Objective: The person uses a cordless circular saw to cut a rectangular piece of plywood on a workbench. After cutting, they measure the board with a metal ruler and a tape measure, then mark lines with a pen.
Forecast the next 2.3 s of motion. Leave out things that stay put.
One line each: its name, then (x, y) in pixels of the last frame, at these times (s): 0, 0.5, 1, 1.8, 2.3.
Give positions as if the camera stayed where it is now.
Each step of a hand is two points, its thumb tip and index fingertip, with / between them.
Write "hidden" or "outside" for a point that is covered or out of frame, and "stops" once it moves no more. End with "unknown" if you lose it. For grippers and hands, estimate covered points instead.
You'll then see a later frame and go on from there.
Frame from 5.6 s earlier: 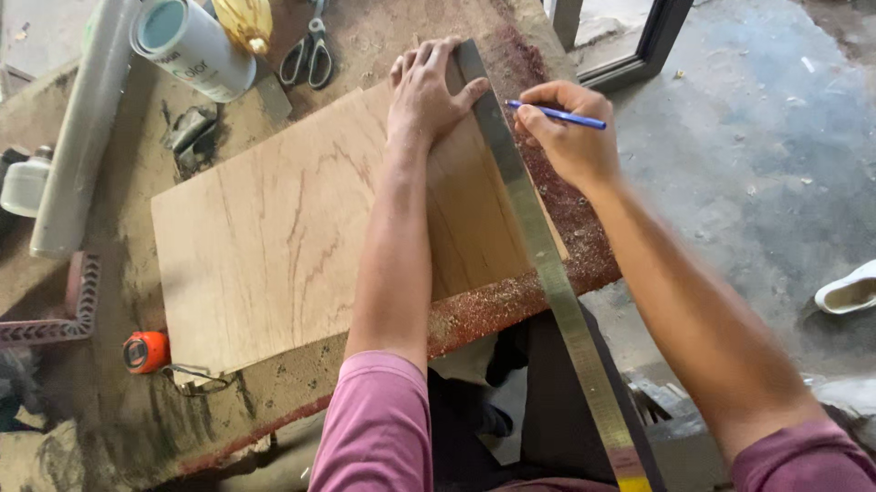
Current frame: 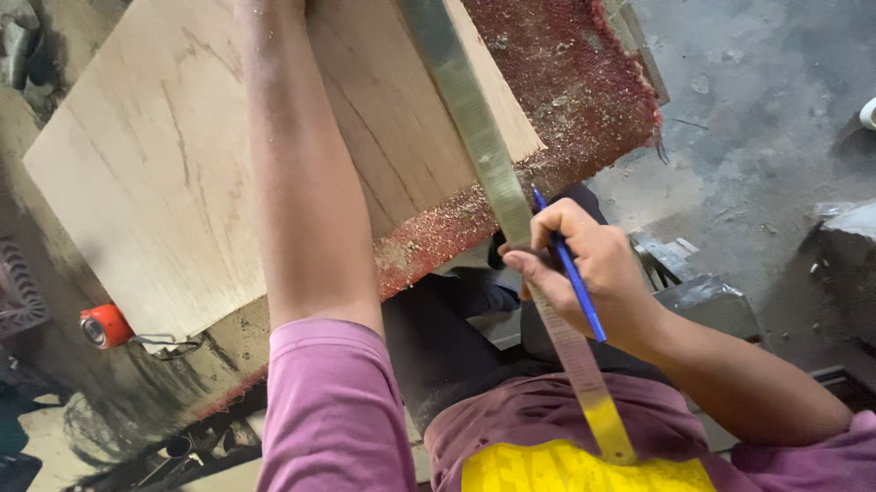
long metal ruler: (501, 189) (520, 183) (561, 104) (189, 21) outside
blue pen: (569, 267) (600, 252) (654, 138) (228, 23) outside
right hand: (514, 257)/(542, 250) (542, 242)/(565, 236) (567, 144)/(590, 130) (215, 16)/(211, 21) outside

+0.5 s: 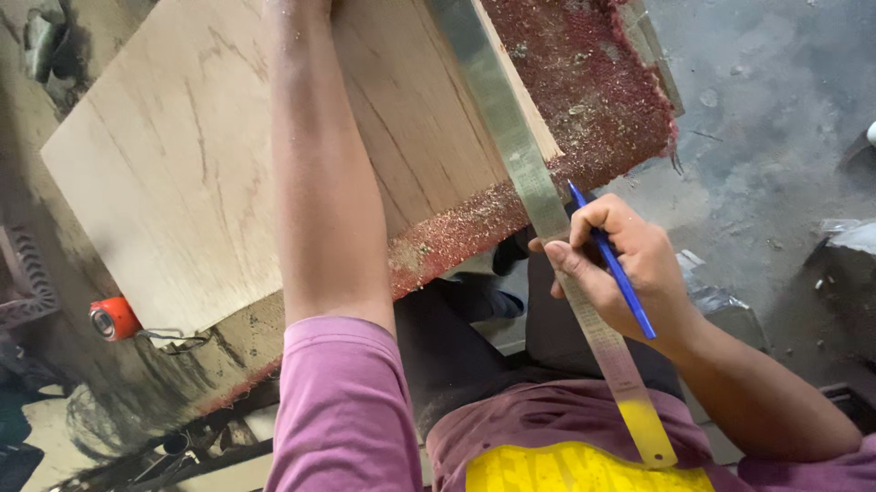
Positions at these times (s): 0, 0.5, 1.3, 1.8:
long metal ruler: (534, 191) (580, 115) (213, 24) outside
blue pen: (612, 261) (671, 151) (251, 27) outside
right hand: (555, 250)/(577, 244) (584, 154)/(607, 141) (239, 19)/(234, 24) outside

